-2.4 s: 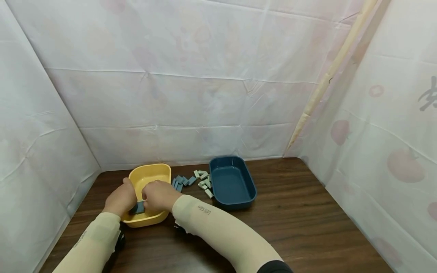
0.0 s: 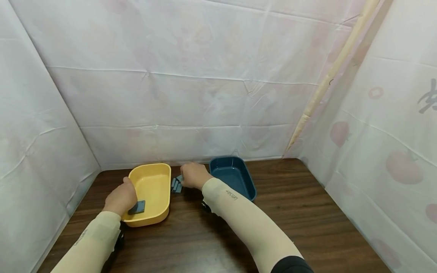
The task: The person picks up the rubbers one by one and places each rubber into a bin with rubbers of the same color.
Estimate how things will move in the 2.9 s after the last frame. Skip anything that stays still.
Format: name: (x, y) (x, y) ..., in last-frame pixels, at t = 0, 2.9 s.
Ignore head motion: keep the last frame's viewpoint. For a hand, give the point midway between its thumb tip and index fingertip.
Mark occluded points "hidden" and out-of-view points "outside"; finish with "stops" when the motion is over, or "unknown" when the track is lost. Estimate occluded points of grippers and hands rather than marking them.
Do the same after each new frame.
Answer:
blue-grey rubber: (180, 178) (148, 205)

